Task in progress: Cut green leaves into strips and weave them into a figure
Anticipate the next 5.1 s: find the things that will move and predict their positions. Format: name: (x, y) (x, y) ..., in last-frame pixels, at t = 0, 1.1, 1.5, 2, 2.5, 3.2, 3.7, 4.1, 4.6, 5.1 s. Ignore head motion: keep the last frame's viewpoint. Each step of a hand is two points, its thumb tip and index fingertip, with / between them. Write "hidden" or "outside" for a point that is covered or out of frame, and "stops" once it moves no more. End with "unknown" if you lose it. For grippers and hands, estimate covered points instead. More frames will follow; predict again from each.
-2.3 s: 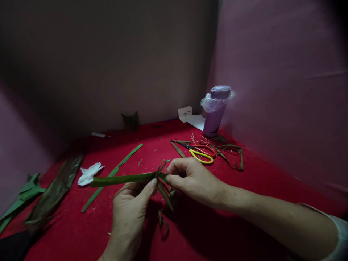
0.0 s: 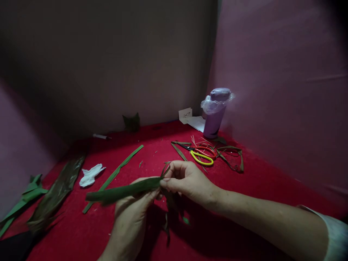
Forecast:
left hand: (160, 184)/(161, 182) (162, 183)/(163, 181) (156, 177)/(160, 178) (158, 180)/(162, 177) (154, 182)/(157, 178) (156, 180)/(159, 186) (157, 180)/(160, 182) (160, 178)/(161, 173) (157, 177)/(156, 180) (158, 178)/(156, 178)
right hand: (159, 183)/(167, 180) (162, 183)/(168, 178) (162, 172)/(167, 180) (162, 177)/(169, 184) (158, 182)/(165, 184) (157, 186)/(165, 188) (157, 181)/(163, 183) (160, 178)/(168, 183) (156, 186)/(163, 190) (158, 187)/(164, 192)

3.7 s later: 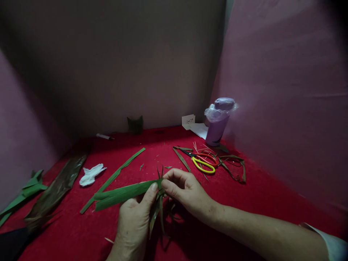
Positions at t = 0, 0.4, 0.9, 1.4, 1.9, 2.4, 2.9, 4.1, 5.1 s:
partly woven green leaf figure: (151, 185) (153, 184) (149, 183) (150, 183) (149, 184) (153, 185) (144, 182) (144, 182) (149, 187)
left hand: (159, 184)/(162, 187) (163, 182)/(164, 177) (160, 182)/(158, 184) (161, 183)/(159, 182) (159, 184)/(159, 190) (164, 185)/(162, 184) (157, 180)/(152, 176) (153, 181)/(151, 180) (160, 185)/(159, 184)
right hand: (160, 185)/(165, 187) (163, 183)/(170, 188) (158, 191)/(165, 195) (160, 192)/(166, 197) (158, 189)/(164, 193) (162, 186)/(168, 193) (166, 175)/(167, 192) (162, 197)/(165, 203) (160, 190)/(163, 189)

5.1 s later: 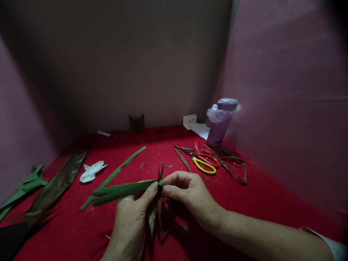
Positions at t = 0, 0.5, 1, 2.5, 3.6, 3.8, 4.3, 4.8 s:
partly woven green leaf figure: (151, 185) (153, 184) (147, 182) (144, 178) (141, 178) (135, 177) (139, 178) (143, 179)
left hand: (161, 184)/(160, 182) (164, 185)/(163, 182) (157, 181)/(157, 182) (154, 176)/(151, 176) (152, 179)/(151, 176) (149, 177)/(147, 176) (152, 177)/(152, 179) (156, 180)/(154, 175)
right hand: (161, 189)/(164, 188) (164, 182)/(169, 187) (160, 183)/(167, 190) (158, 195)/(162, 199) (164, 172)/(159, 174) (169, 179)/(165, 185) (153, 184)/(158, 185) (157, 179)/(163, 182)

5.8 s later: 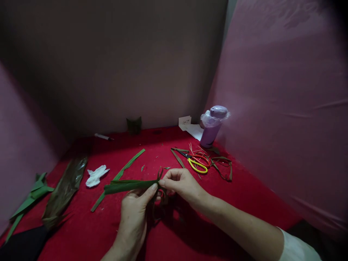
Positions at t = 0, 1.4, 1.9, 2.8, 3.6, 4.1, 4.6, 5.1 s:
left hand: (160, 184)/(157, 180) (162, 186)/(162, 181) (159, 185)/(156, 184) (161, 186)/(160, 186) (166, 188)/(162, 185) (163, 186)/(160, 184) stops
right hand: (158, 181)/(165, 187) (162, 180)/(165, 187) (167, 201)/(169, 200) (164, 187)/(167, 189) (166, 186)/(166, 187) (167, 191)/(167, 192) (171, 183)/(173, 186) (169, 186)/(171, 191)

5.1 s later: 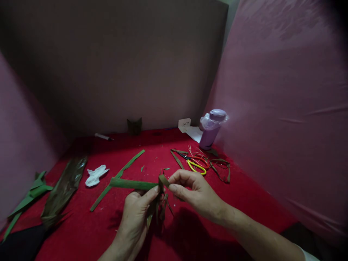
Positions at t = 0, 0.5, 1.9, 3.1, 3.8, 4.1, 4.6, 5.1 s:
right hand: (169, 186)/(171, 191) (174, 181)/(176, 183) (168, 190)/(164, 188) (171, 195)/(170, 200) (165, 189)/(169, 196) (167, 197)/(172, 197) (171, 184)/(167, 182) (172, 175)/(166, 178)

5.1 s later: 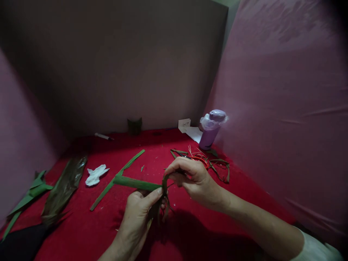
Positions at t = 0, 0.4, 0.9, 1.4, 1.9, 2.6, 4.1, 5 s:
left hand: (165, 188)/(163, 190) (164, 188)/(163, 189) (166, 189)/(164, 190) (167, 189)/(164, 190) (169, 190)/(167, 194) (170, 192)/(168, 196) (166, 188)/(165, 188) (167, 188)/(165, 183)
right hand: (173, 174)/(167, 177) (181, 178)/(169, 183) (172, 171)/(166, 174) (177, 176)/(176, 183) (176, 173)/(176, 177) (181, 178)/(177, 180) (174, 178)/(171, 181) (166, 192)/(165, 191)

